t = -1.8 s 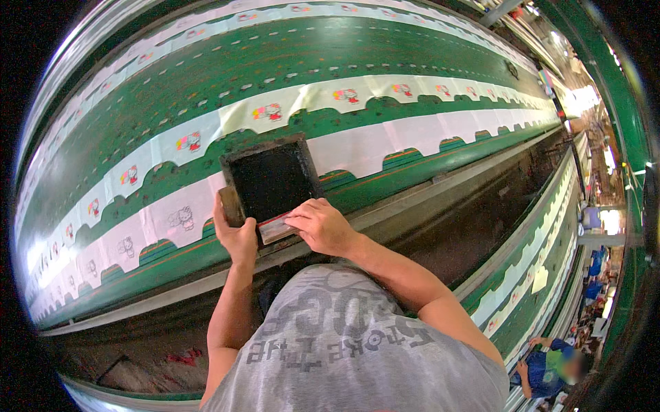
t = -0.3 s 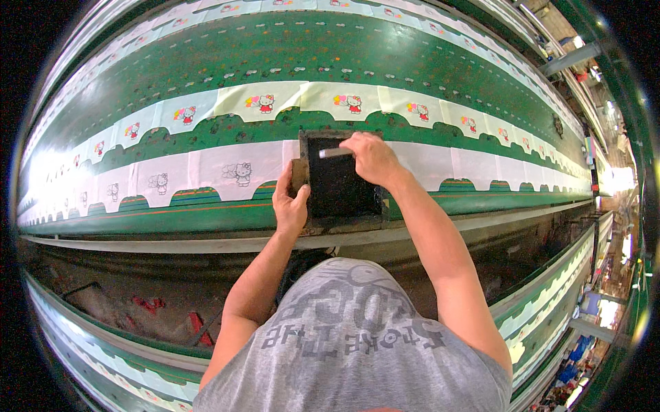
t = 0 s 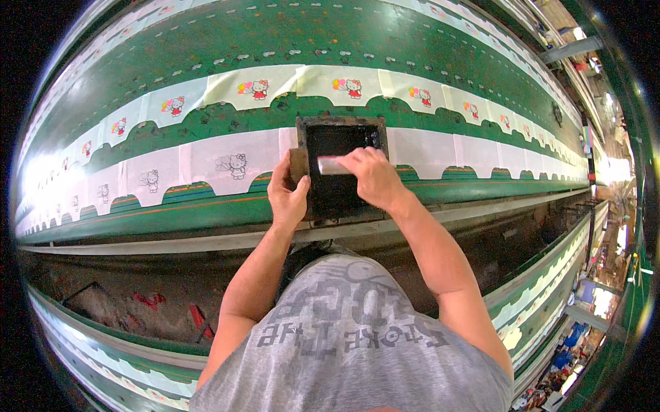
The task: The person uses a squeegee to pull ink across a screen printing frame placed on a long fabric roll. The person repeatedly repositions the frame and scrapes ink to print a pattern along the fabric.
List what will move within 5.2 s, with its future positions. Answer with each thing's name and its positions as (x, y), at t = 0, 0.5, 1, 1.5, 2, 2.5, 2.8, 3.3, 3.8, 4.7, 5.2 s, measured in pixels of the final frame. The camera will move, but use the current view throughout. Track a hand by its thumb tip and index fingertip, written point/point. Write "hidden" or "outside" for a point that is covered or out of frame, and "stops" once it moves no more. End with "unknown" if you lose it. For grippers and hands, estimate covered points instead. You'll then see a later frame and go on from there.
black screen printing frame: (343, 171) (346, 163) (420, 163) (429, 164) (430, 165) (431, 163) (440, 160) (484, 165) (477, 165) (481, 166) (502, 164)
small red-edged squeegee: (338, 165) (341, 202) (419, 197) (427, 197) (430, 137) (432, 193) (439, 194) (485, 192) (484, 188) (483, 191) (498, 191)
left hand: (306, 178)/(290, 152) (310, 182)/(287, 147) (383, 177)/(368, 144) (399, 178)/(385, 143) (403, 176)/(389, 144) (402, 176)/(387, 147) (411, 177)/(400, 144) (458, 177)/(453, 148) (460, 176)/(451, 148) (464, 174)/(455, 151) (483, 177)/(483, 152)
right hand: (360, 172)/(341, 161) (360, 213)/(349, 201) (432, 209)/(427, 198) (439, 202)/(432, 195) (445, 144)/(432, 135) (444, 199)/(434, 187) (449, 202)/(446, 191) (492, 200)/(491, 192) (491, 191)/(485, 186) (490, 197)/(483, 188) (505, 197)/(505, 189)

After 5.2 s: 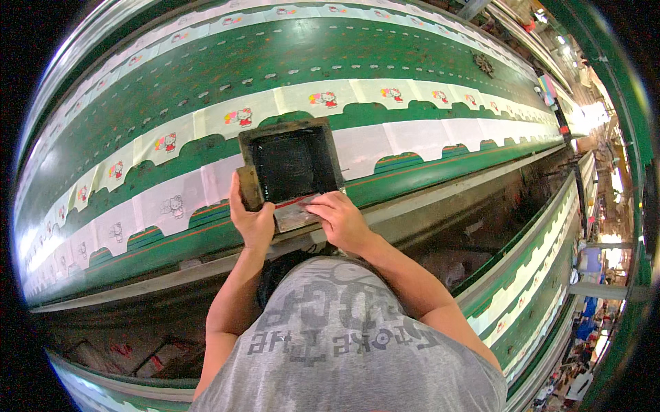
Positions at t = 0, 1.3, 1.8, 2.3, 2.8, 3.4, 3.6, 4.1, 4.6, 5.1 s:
black screen printing frame: (293, 171) (355, 165) (354, 163) (391, 147) (428, 147) (425, 149) (425, 151) (425, 150) (438, 143) (470, 140)
small red-edged squeegee: (297, 214) (346, 134) (358, 194) (397, 181) (435, 176) (426, 142) (419, 125) (431, 170) (445, 171) (477, 163)
left hand: (264, 202)/(235, 172) (322, 180)/(302, 159) (327, 182)/(303, 158) (361, 173)/(343, 143) (404, 166)/(385, 139) (406, 162)/(388, 139) (404, 160)/(387, 141) (405, 160)/(387, 140) (417, 162)/(404, 134) (453, 156)/(441, 132)
right hand: (322, 217)/(309, 207) (365, 135)/(349, 130) (378, 197)/(361, 188) (411, 188)/(408, 178) (445, 182)/(440, 173) (438, 143)/(428, 140) (432, 128)/(420, 123) (445, 174)/(432, 165) (456, 178)/(454, 168) (486, 169)/(483, 162)

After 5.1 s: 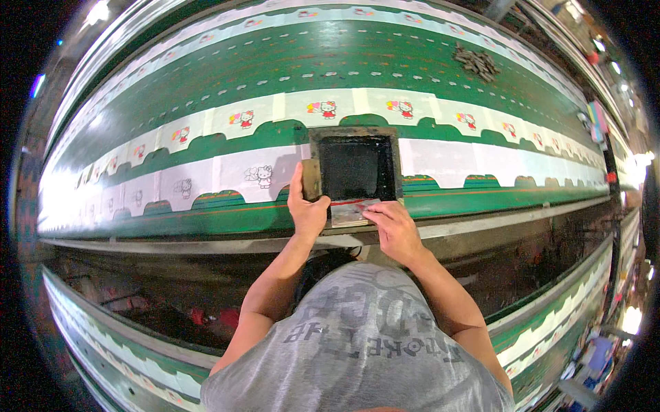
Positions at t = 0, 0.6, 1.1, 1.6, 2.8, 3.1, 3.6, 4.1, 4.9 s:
black screen printing frame: (355, 175) (362, 176) (361, 181) (361, 174) (446, 175) (446, 174) (444, 176) (449, 171) (505, 173)
small red-edged squeegee: (354, 213) (360, 173) (358, 179) (359, 212) (457, 200) (450, 175) (444, 165) (452, 203) (508, 200)
left hand: (324, 197)/(299, 163) (329, 188)/(309, 162) (326, 190)/(309, 163) (326, 194)/(303, 161) (421, 192)/(402, 159) (420, 188)/(401, 156) (419, 191)/(402, 159) (419, 188)/(401, 155) (484, 187)/(473, 157)
right hand: (378, 225)/(366, 213) (382, 175)/(368, 169) (379, 186)/(359, 173) (379, 223)/(370, 210) (472, 202)/(461, 194) (465, 176)/(454, 172) (461, 173)/(446, 162) (464, 213)/(458, 201) (517, 210)/(513, 199)

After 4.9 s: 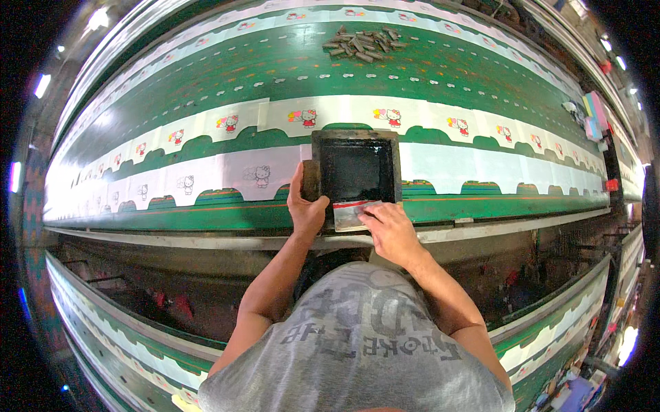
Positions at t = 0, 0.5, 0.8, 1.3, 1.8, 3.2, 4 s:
black screen printing frame: (356, 179) (361, 178) (363, 179) (359, 178) (415, 171) (446, 179) (482, 174)
small red-edged squeegee: (355, 215) (363, 180) (360, 152) (356, 216) (413, 209) (444, 167) (483, 208)
left hand: (323, 197)/(303, 162) (329, 191)/(309, 162) (327, 189)/(310, 164) (330, 194)/(308, 164) (378, 193)/(360, 159) (417, 188)/(402, 162) (453, 192)/(443, 161)
right hand: (375, 229)/(362, 215) (382, 183)/(365, 178) (379, 158)/(359, 149) (375, 228)/(357, 212) (431, 222)/(423, 207) (460, 175)/(445, 164) (497, 216)/(493, 204)

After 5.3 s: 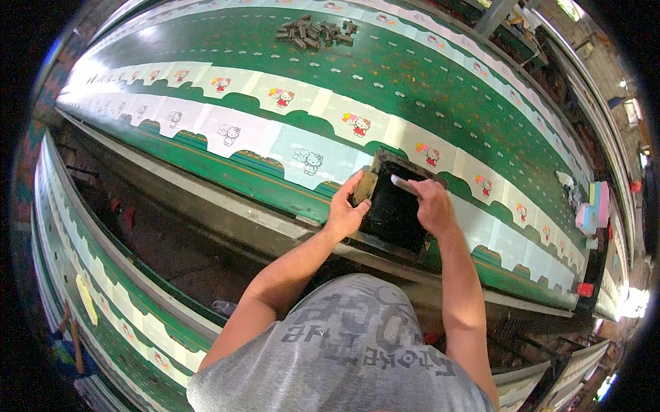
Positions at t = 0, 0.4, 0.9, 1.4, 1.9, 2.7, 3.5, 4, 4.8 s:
black screen printing frame: (396, 209) (404, 205) (434, 215) (468, 236) (462, 237) (463, 235) (509, 256) stops
small red-edged squeegee: (407, 186) (384, 240) (416, 249) (457, 264) (464, 245) (455, 261) (502, 281) (505, 276) (501, 281)
left hand: (368, 202)/(362, 172) (369, 208)/(361, 175) (395, 222)/(391, 180) (434, 241)/(431, 203) (435, 242)/(431, 205) (437, 238)/(432, 206) (483, 261)/(485, 233) (486, 261)/(486, 233) (490, 259)/(489, 235)
right hand: (423, 199)/(410, 184) (399, 254)/(388, 236) (423, 264)/(426, 252) (464, 276)/(464, 265) (478, 252)/(471, 243) (466, 271)/(458, 258) (506, 291)/(507, 284) (512, 280)/(508, 274) (506, 289)/(504, 278)

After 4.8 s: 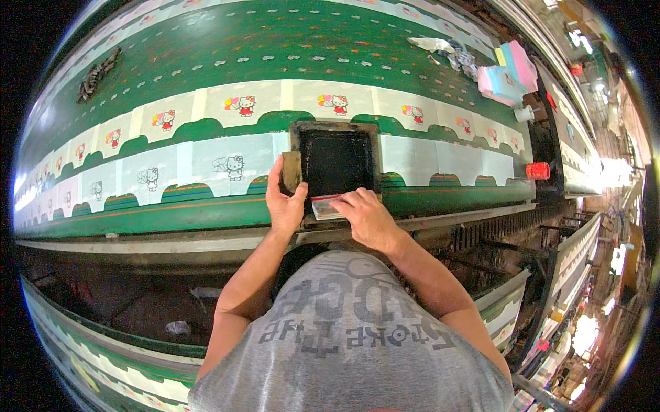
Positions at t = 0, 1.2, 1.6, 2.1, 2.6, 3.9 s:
black screen printing frame: (335, 170) (412, 171) (413, 172) (414, 172) (440, 168) (463, 174)
small red-edged squeegee: (332, 207) (416, 205) (414, 150) (416, 199) (438, 200) (465, 156)
left hand: (302, 185)/(281, 156) (384, 188)/(367, 155) (383, 180)/(367, 154) (388, 182)/(371, 156) (411, 185)/(402, 153) (443, 188)/(433, 161)
right hand: (350, 215)/(334, 201) (428, 211)/(419, 202) (428, 153)/(416, 145) (429, 206)/(417, 194) (448, 209)/(447, 198) (475, 163)/(466, 154)

